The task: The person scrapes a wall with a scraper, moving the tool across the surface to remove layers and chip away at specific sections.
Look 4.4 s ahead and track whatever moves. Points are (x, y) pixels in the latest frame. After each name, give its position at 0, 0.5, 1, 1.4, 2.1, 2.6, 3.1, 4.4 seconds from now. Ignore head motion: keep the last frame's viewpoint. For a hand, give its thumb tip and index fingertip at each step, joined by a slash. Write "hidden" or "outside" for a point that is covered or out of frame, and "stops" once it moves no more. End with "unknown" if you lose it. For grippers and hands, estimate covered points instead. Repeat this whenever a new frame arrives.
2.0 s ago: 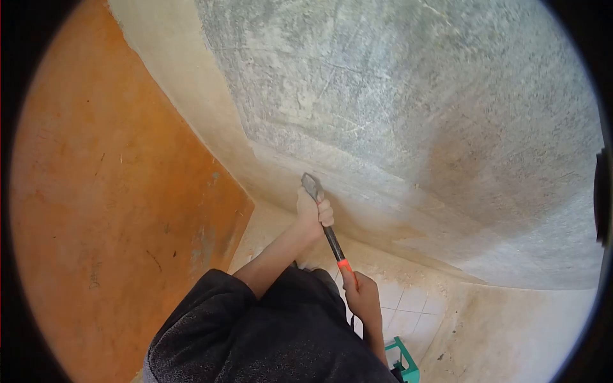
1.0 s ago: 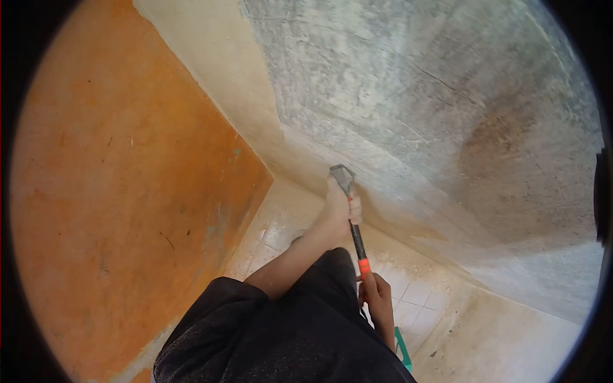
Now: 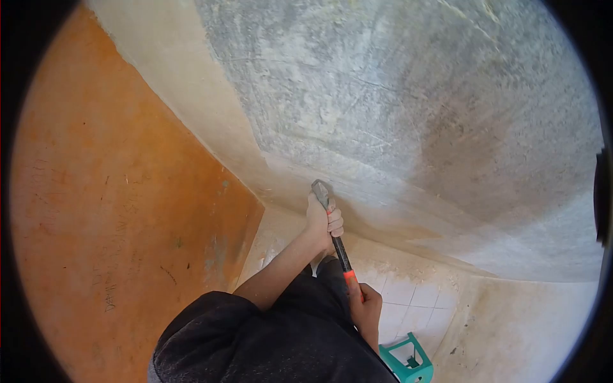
long wall scraper with black and orange handle: (338, 245) (353, 249) (332, 239) (321, 237) (314, 234) (317, 234) (309, 233) (301, 227)
left hand: (318, 190)/(328, 211) (326, 194)/(338, 213) (313, 186)/(319, 203) (305, 186)/(310, 202) (297, 179)/(300, 198) (299, 182)/(306, 199) (293, 180)/(296, 198) (285, 176)/(286, 191)
right hand: (354, 283)/(351, 294) (369, 286)/(365, 295) (351, 276)/(350, 284) (338, 272)/(338, 282) (331, 271)/(334, 279) (335, 277)/(333, 287) (324, 274)/(326, 278) (323, 262)/(321, 269)

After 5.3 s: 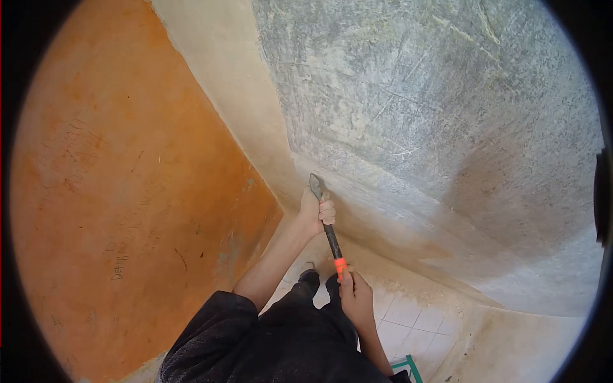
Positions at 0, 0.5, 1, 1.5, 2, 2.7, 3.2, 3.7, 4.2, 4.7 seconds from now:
long wall scraper with black and orange handle: (330, 236) (319, 224) (429, 292) (468, 308) (462, 307) (465, 306) (466, 302) (463, 302) (469, 302) (471, 303)
left hand: (315, 183)/(316, 199) (302, 177)/(300, 192) (429, 258)/(431, 261) (479, 277)/(471, 282) (473, 274)/(467, 279) (478, 274)/(471, 284) (475, 272)/(470, 279) (473, 273)/(469, 277) (468, 276)/(470, 277) (464, 267)/(474, 277)
right hand: (344, 272)/(340, 280) (339, 260)/(340, 265) (429, 324)/(420, 326) (463, 333)/(454, 336) (459, 327)/(451, 334) (459, 330)/(450, 341) (464, 324)/(457, 336) (461, 325)/(454, 338) (473, 323)/(464, 329) (472, 326)/(466, 319)

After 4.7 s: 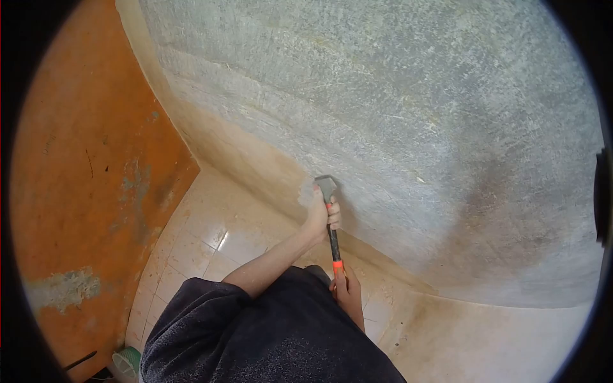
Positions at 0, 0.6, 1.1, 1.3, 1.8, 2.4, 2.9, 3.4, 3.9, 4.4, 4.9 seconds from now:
long wall scraper with black and orange handle: (332, 237) (329, 235) (321, 228) (325, 231) (322, 226) (323, 230) (325, 232) (319, 226) (319, 225) (310, 215) (323, 230)
left hand: (315, 184)/(331, 199) (316, 188)/(328, 199) (311, 182)/(321, 192) (313, 184)/(322, 193) (310, 180)/(319, 189) (309, 184)/(320, 195) (311, 185)/(326, 199) (303, 183)/(319, 194) (304, 178)/(319, 190) (293, 168)/(307, 180) (306, 180)/(321, 194)
right hand: (340, 273)/(334, 265) (334, 271)/(336, 257) (329, 266)/(332, 254) (331, 266)/(335, 254) (331, 262)/(334, 250) (333, 265)/(327, 281) (331, 270)/(324, 288) (328, 266)/(324, 283) (328, 267)/(323, 282) (323, 256)/(320, 274) (329, 270)/(324, 285)

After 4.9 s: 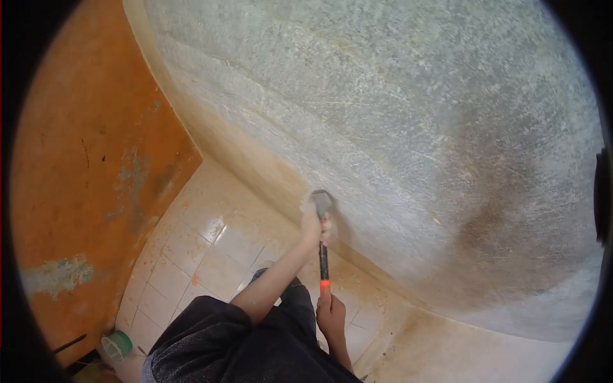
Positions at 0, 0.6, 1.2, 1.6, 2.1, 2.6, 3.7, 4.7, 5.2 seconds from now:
long wall scraper with black and orange handle: (323, 254) (324, 253) (324, 251) (314, 240) (327, 253) (319, 249) (317, 241) (316, 252) (316, 246)
left hand: (310, 199)/(325, 216) (312, 201)/(326, 216) (314, 197)/(326, 213) (301, 188)/(316, 203) (316, 196)/(330, 213) (312, 192)/(322, 206) (300, 185)/(313, 198) (311, 196)/(319, 213) (307, 190)/(315, 204)
right hand: (325, 295)/(318, 308) (329, 290)/(322, 305) (329, 288)/(323, 303) (327, 284)/(320, 298) (332, 296)/(323, 312) (320, 294)/(312, 307) (328, 278)/(322, 296) (314, 288)/(307, 303) (319, 283)/(317, 297)

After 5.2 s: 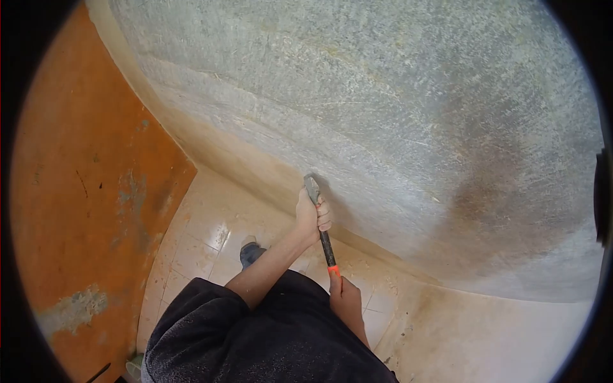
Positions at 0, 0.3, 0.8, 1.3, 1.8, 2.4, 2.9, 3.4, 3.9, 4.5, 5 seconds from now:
right hand: (333, 274)/(332, 287) (338, 274)/(338, 290) (339, 279)/(334, 295) (339, 276)/(335, 294) (340, 278)/(333, 297) (340, 275)/(334, 294) (328, 269)/(324, 287) (338, 274)/(334, 291) (335, 274)/(331, 291) (337, 271)/(334, 285) (347, 276)/(343, 293)

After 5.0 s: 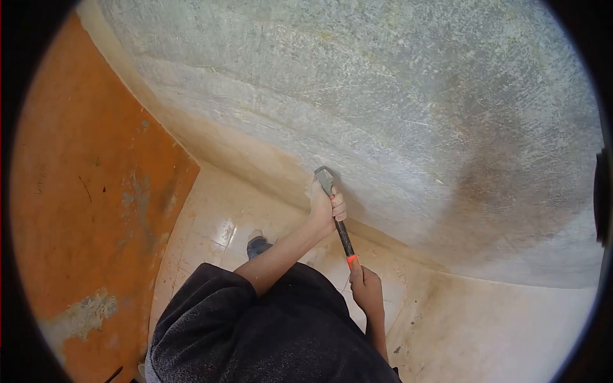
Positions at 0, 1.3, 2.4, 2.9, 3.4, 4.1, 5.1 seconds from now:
long wall scraper with black and orange handle: (342, 230) (328, 222) (327, 230) (329, 220) (330, 223) (326, 220) (315, 212)
left hand: (323, 180)/(333, 192) (314, 172)/(321, 185) (318, 175)/(326, 190) (307, 169)/(318, 179) (314, 173)/(325, 186) (307, 170)/(319, 182) (294, 162)/(303, 170)
right hand: (356, 264)/(352, 281) (343, 259)/(339, 278) (333, 269)/(326, 281) (343, 259)/(348, 239) (338, 265)/(342, 245) (340, 260)/(342, 241) (332, 250)/(332, 233)

